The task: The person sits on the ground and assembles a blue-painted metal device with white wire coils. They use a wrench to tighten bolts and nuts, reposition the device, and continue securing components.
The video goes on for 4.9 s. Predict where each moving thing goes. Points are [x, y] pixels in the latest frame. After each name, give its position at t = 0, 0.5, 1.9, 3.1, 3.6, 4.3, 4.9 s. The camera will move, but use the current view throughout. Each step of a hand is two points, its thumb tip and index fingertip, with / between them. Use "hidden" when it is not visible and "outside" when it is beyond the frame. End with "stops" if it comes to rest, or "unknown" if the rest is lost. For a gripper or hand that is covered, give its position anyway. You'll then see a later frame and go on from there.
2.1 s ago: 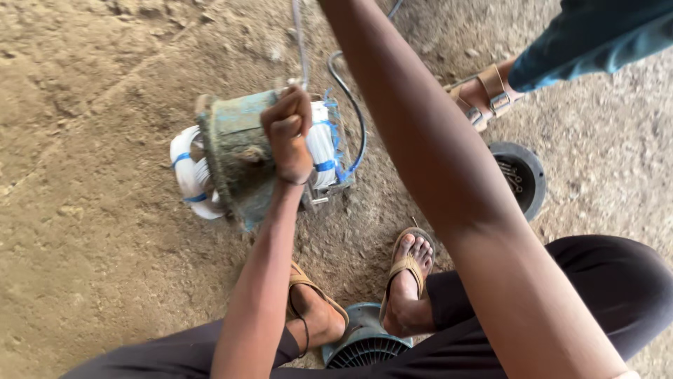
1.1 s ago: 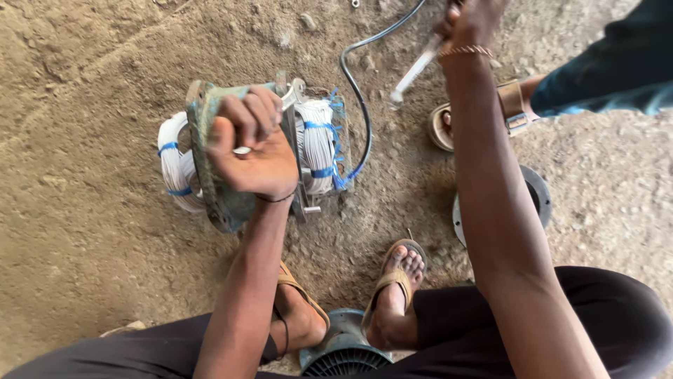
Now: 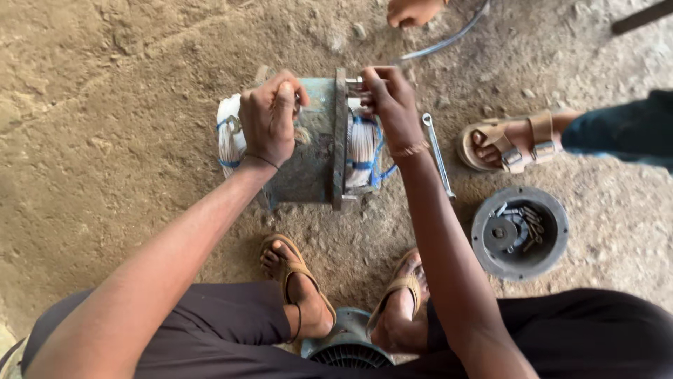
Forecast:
blue motor housing with white wire coils: [303, 139] [303, 139] [301, 169] [313, 211] [302, 214] [297, 112] [299, 88]
short silver open-end wrench: [298, 100] hidden [401, 197] hidden hidden hidden hidden
left hand: [285, 81]/[304, 106] [291, 73]/[307, 94] [240, 197]/[235, 183] [260, 241]/[265, 268] [232, 240]/[247, 265] [220, 62]/[217, 93] unknown
right hand: [369, 75]/[365, 74] [361, 66]/[353, 50] [381, 190]/[375, 191] [358, 261]/[366, 266] [346, 257]/[362, 265] [316, 43]/[335, 67] [283, 13]/[311, 28]

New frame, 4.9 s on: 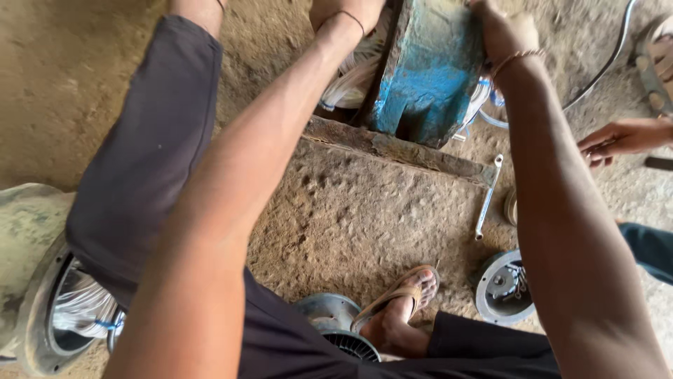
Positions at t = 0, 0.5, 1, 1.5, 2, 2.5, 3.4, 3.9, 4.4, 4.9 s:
short silver open-end wrench: hidden [615, 79] [381, 225] [421, 275] [403, 270] [423, 302] [567, 47] [454, 96] [453, 104] [454, 107]
right hand: outside/[479, 22] [585, 111]/[574, 125] [390, 261]/[392, 246] [478, 247]/[484, 229] [604, 162]/[609, 161] [542, 164]/[538, 160] [459, 140]/[466, 128] [454, 136]/[451, 130] [458, 135]/[452, 131] [472, 121]/[468, 108]

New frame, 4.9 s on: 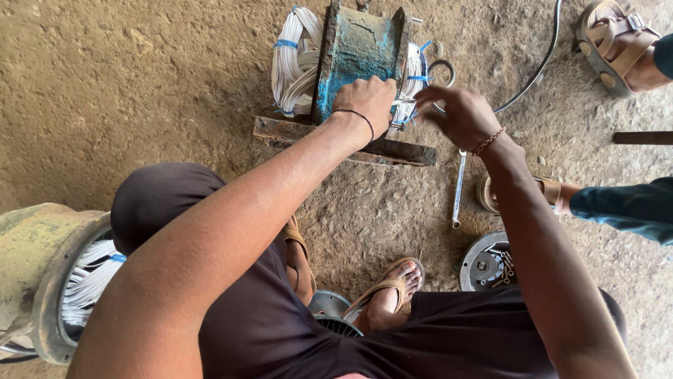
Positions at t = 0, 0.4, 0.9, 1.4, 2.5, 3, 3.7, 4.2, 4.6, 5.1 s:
short silver open-end wrench: [401, 102] [399, 102] [395, 101] [415, 96] [414, 113] [416, 114] [399, 118] [408, 116] stops
left hand: [380, 106]/[381, 96] [381, 110]/[378, 97] [380, 112]/[376, 100] [401, 113]/[401, 99] [391, 111]/[397, 102] [396, 118]/[400, 100] [382, 130]/[388, 110] stops
right hand: [415, 112]/[412, 101] [411, 119]/[407, 114] [410, 118]/[406, 117] [422, 121]/[419, 121] [407, 134]/[406, 123] [406, 130]/[405, 123] [395, 121]/[388, 125] [401, 132]/[394, 118] [399, 136]/[395, 126] [389, 133]/[387, 124]

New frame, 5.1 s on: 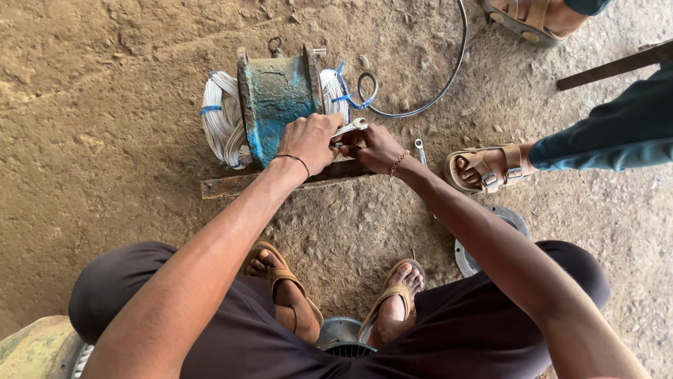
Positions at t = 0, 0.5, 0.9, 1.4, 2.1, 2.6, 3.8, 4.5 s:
long silver ring spanner: [425, 168] [425, 168] [425, 168] [420, 182] [444, 147] [447, 165] [412, 161] [413, 164]
short silver open-end wrench: [347, 128] [358, 85] hidden hidden hidden hidden [328, 122] [330, 104]
left hand: [332, 146]/[333, 132] [367, 101]/[351, 108] [363, 86]/[361, 105] [351, 78]/[367, 100] [413, 111]/[441, 103] [420, 123]/[441, 109] [322, 94]/[328, 110] [338, 107]/[341, 94]
right hand: [338, 151]/[335, 143] [424, 142]/[433, 138] [418, 191]/[435, 177] [414, 191]/[432, 181] [439, 146]/[434, 130] [426, 158]/[423, 136] [386, 138]/[380, 130] [373, 152]/[368, 142]

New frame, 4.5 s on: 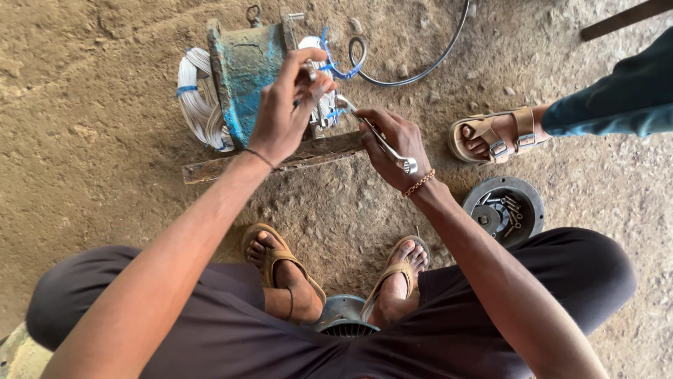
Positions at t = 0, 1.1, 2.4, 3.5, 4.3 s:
long silver ring spanner: [376, 135] [374, 139] [361, 161] [348, 174] [348, 157]
short silver open-end wrench: [310, 74] [298, 127] [324, 120] [317, 124] [314, 121]
left hand: [318, 77]/[322, 61] [307, 133]/[311, 120] [326, 125]/[328, 115] [322, 126]/[328, 117] [320, 128]/[320, 114]
right hand: [364, 124]/[358, 114] [358, 132]/[356, 121] [351, 150]/[347, 139] [327, 169]/[334, 151] [331, 145]/[331, 124]

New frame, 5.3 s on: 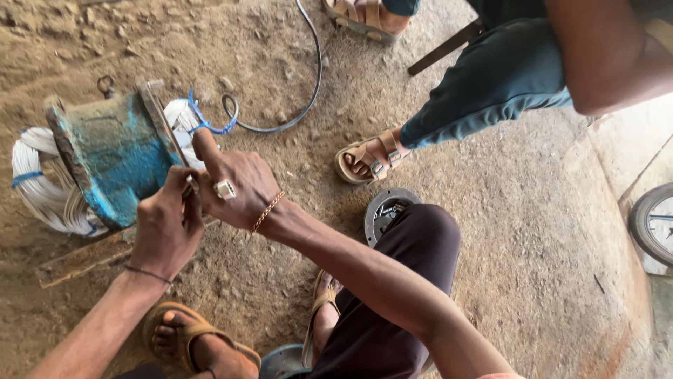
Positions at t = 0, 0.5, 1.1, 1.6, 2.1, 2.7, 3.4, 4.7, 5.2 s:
long silver ring spanner: [219, 185] [249, 163] [259, 169] [280, 158] [300, 204] [305, 206] stops
short silver open-end wrench: [190, 185] [189, 169] [169, 151] [173, 143] [182, 142] [255, 165] [246, 179] [207, 117] [245, 55]
left hand: [197, 191]/[194, 177] [198, 171]/[194, 158] [187, 155]/[172, 141] [185, 150]/[175, 132] [195, 148]/[183, 118] [260, 179]/[265, 150] [202, 194]/[173, 134] [180, 178]/[178, 134] [185, 147]/[166, 120]
right hand: [209, 176]/[207, 152] [229, 157]/[227, 163] [232, 161]/[238, 161] [262, 148]/[274, 156] [292, 212]/[299, 200] [244, 186]/[243, 173] [233, 179]/[230, 171] [182, 101]/[212, 131] [242, 43]/[232, 62]

